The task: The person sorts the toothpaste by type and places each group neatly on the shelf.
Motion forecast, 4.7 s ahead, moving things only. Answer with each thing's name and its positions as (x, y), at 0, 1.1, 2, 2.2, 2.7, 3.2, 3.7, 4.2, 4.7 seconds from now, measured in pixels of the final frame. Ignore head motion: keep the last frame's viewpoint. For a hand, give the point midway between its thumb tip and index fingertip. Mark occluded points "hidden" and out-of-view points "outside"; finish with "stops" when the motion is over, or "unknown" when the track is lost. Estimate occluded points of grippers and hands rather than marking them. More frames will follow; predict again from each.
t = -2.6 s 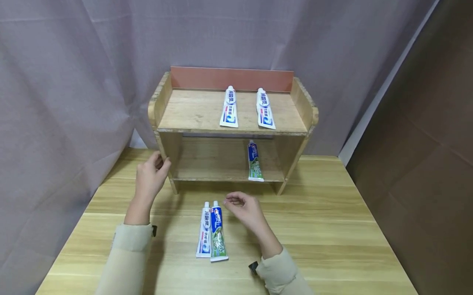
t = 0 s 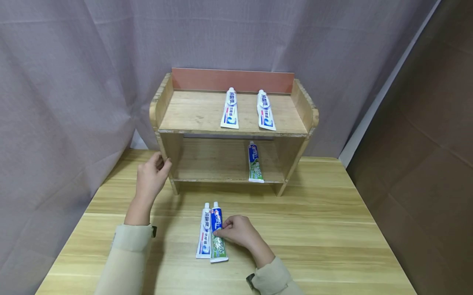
blue and green toothpaste tube: (217, 234) (218, 234) (220, 232) (221, 230) (223, 227) (224, 225) (225, 222) (226, 220) (227, 214)
right hand: (227, 231) (227, 233) (230, 231) (230, 231) (232, 227) (233, 225) (235, 223) (235, 220) (237, 216)

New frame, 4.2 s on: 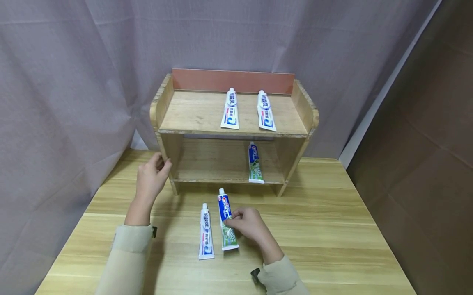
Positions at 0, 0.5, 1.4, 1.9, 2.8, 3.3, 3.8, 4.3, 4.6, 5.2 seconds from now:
blue and green toothpaste tube: (226, 220) (227, 214) (227, 195) (227, 189) (226, 175) (226, 169) (228, 164) stops
right hand: (236, 221) (237, 216) (236, 196) (236, 190) (236, 176) (236, 171) (239, 168) stops

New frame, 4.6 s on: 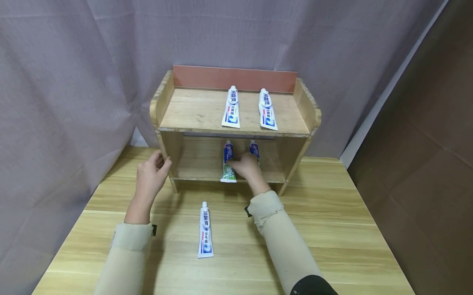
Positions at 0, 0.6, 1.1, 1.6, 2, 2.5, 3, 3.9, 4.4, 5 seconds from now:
right hand: (240, 164) (240, 165) (239, 167) (238, 171) (237, 173) (237, 179) (239, 186) (229, 208) (222, 219) (218, 223)

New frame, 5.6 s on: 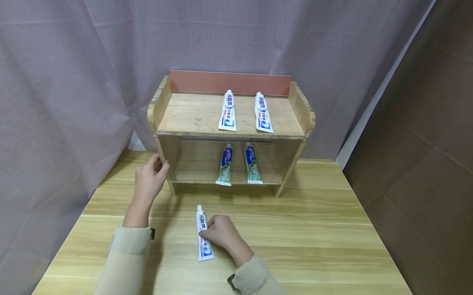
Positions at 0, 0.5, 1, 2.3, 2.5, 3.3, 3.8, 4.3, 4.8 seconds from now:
white toothpaste tube: (203, 234) (204, 238) (203, 239) (208, 221) (208, 219) (206, 210) (206, 203) (202, 194) (196, 175)
right hand: (212, 232) (212, 235) (213, 235) (216, 216) (216, 214) (215, 205) (214, 198) (211, 190) (206, 170)

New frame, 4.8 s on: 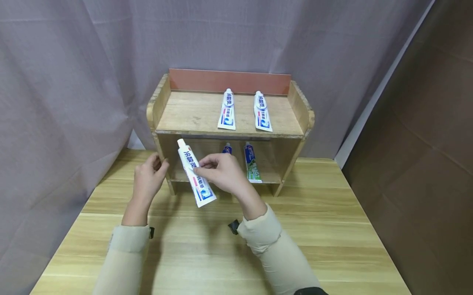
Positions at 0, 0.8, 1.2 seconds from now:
white toothpaste tube: (195, 174) (186, 112) hidden
right hand: (205, 169) (196, 110) unknown

